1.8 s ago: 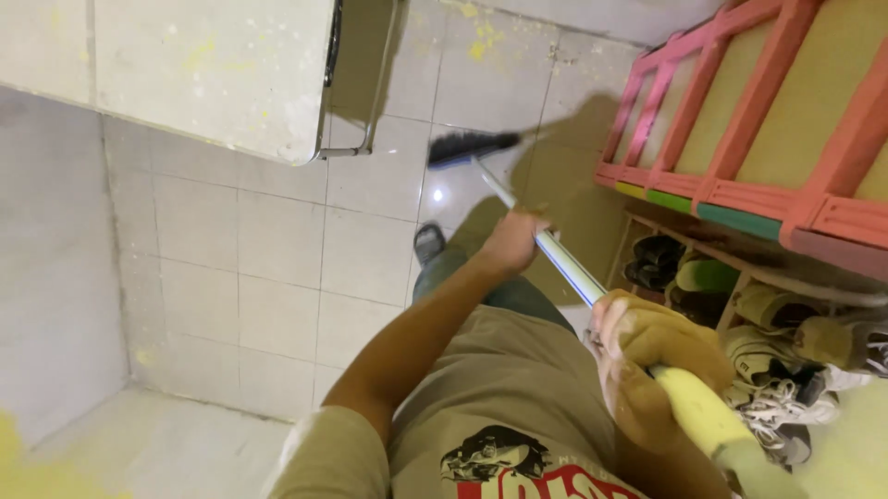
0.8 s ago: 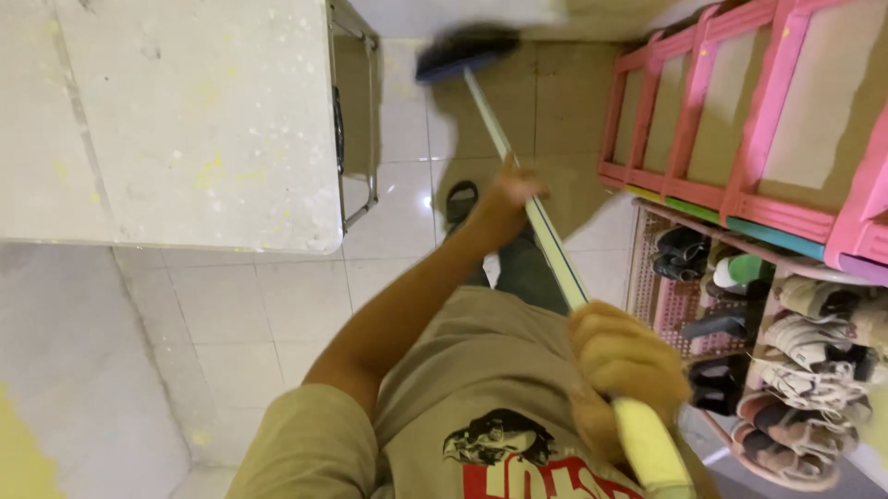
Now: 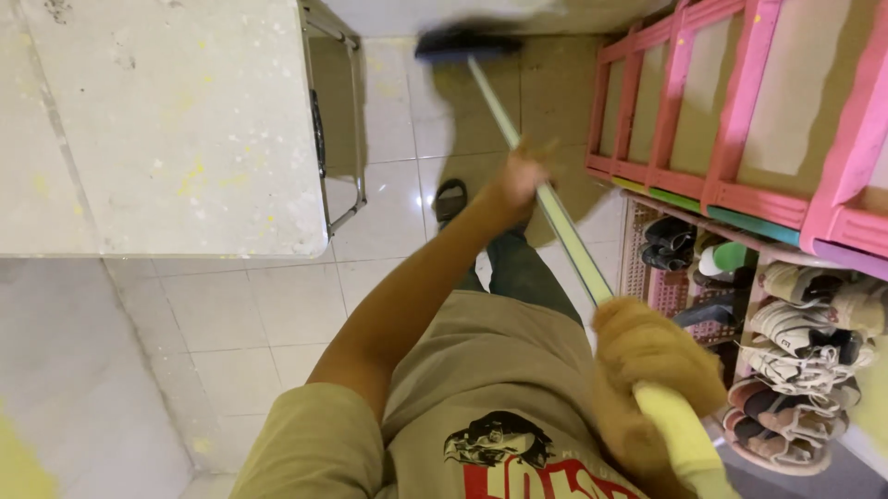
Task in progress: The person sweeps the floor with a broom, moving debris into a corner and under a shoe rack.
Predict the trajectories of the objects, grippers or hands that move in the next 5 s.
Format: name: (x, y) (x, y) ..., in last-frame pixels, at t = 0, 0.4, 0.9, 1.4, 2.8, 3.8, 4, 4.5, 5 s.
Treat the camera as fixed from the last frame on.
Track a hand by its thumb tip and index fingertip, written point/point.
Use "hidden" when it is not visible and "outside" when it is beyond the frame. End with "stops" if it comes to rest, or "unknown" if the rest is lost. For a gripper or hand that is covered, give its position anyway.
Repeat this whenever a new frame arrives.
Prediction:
broom with black bristles: (551, 205) (553, 236) (598, 174) (641, 206) (582, 290) (498, 277) (464, 246) (537, 321) (568, 245)
left hand: (538, 185)/(548, 188) (544, 221)/(549, 220) (574, 168)/(582, 157) (612, 188)/(629, 190) (567, 247)/(570, 246) (508, 229)/(507, 225) (483, 207)/(484, 193) (550, 290)/(546, 288) (561, 214)/(553, 214)
right hand: (637, 415)/(629, 375) (605, 349)/(626, 359) (699, 274)/(702, 282) (746, 338)/(750, 345) (697, 463)/(712, 463) (525, 466)/(542, 456) (468, 383)/(484, 382) outside (640, 371)/(653, 375)

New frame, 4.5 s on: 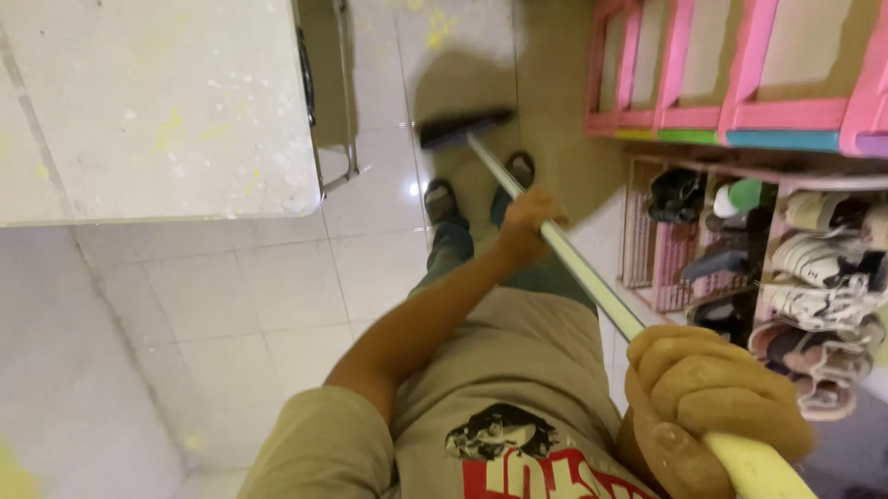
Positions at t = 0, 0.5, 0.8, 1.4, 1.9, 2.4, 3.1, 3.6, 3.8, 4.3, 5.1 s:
broom with black bristles: (558, 241) (585, 169) (641, 161) (708, 153) (685, 155) (677, 140) (604, 196) (637, 317) (626, 277) (668, 345) (585, 398)
left hand: (562, 231)/(559, 229) (568, 160)/(560, 159) (601, 170)/(597, 160) (656, 175)/(657, 171) (629, 179)/(630, 171) (621, 152)/(623, 152) (582, 172)/(574, 173) (616, 289)/(612, 288) (598, 243)/(587, 243) (627, 301)/(620, 303) (582, 343)/(572, 342)
right hand: (645, 407)/(671, 398) (690, 256)/(705, 259) (814, 231)/(828, 236) outside outside (874, 211)/(866, 213) (695, 298)/(699, 303) (769, 481)/(793, 479) (742, 440)/(771, 442) (829, 494)/(841, 487) outside

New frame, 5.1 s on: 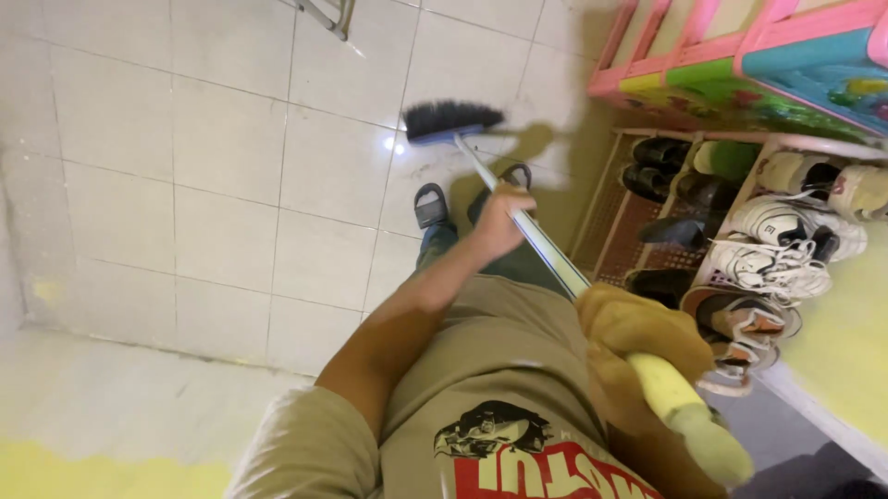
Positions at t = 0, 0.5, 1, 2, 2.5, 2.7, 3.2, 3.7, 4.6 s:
broom with black bristles: (531, 231) (483, 214) (548, 329) (550, 419) (507, 390) (535, 431) (593, 380) (631, 355) (614, 342)
left hand: (535, 223)/(526, 218) (493, 188)/(492, 184) (540, 294)/(534, 292) (549, 362)/(545, 363) (509, 318)/(503, 320) (539, 369)/(534, 372) (581, 321)/(579, 314) (610, 318)/(601, 311) (603, 311)/(590, 306)
right hand: (594, 348)/(608, 352) (512, 341)/(524, 345) (611, 470)/(636, 480) outside outside outside outside (697, 470)/(713, 482) (680, 435)/(682, 432)

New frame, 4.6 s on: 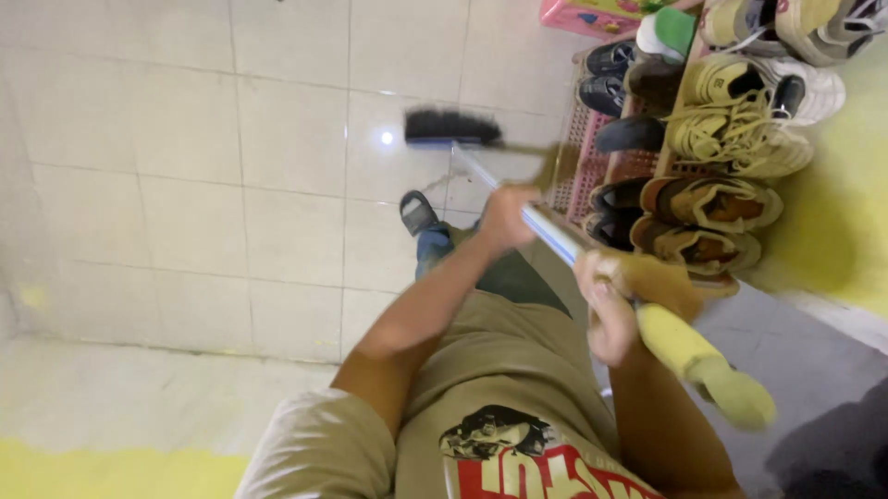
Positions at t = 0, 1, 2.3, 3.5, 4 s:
broom with black bristles: (541, 229) (470, 271) outside outside outside
left hand: (545, 216)/(531, 213) (496, 255)/(487, 252) outside outside outside
right hand: (594, 292)/(597, 289) (469, 359)/(481, 379) outside outside outside

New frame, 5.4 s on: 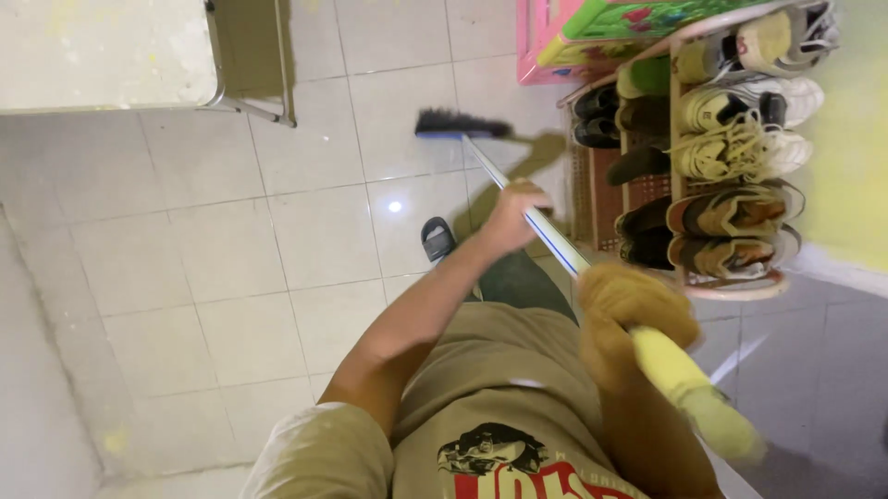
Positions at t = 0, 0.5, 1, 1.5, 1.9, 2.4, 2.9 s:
broom with black bristles: (542, 227) (567, 299) (595, 304) (633, 435) (633, 378) (675, 404) (623, 401)
left hand: (548, 221)/(548, 212) (562, 276)/(564, 269) (577, 259)/(575, 257) (618, 395)/(615, 387) (616, 330)/(612, 329) (649, 370)/(648, 360) (597, 349)/(595, 345)
right hand: (597, 298)/(612, 322) (613, 383)/(635, 387) (648, 394)/(670, 401) outside outside outside outside

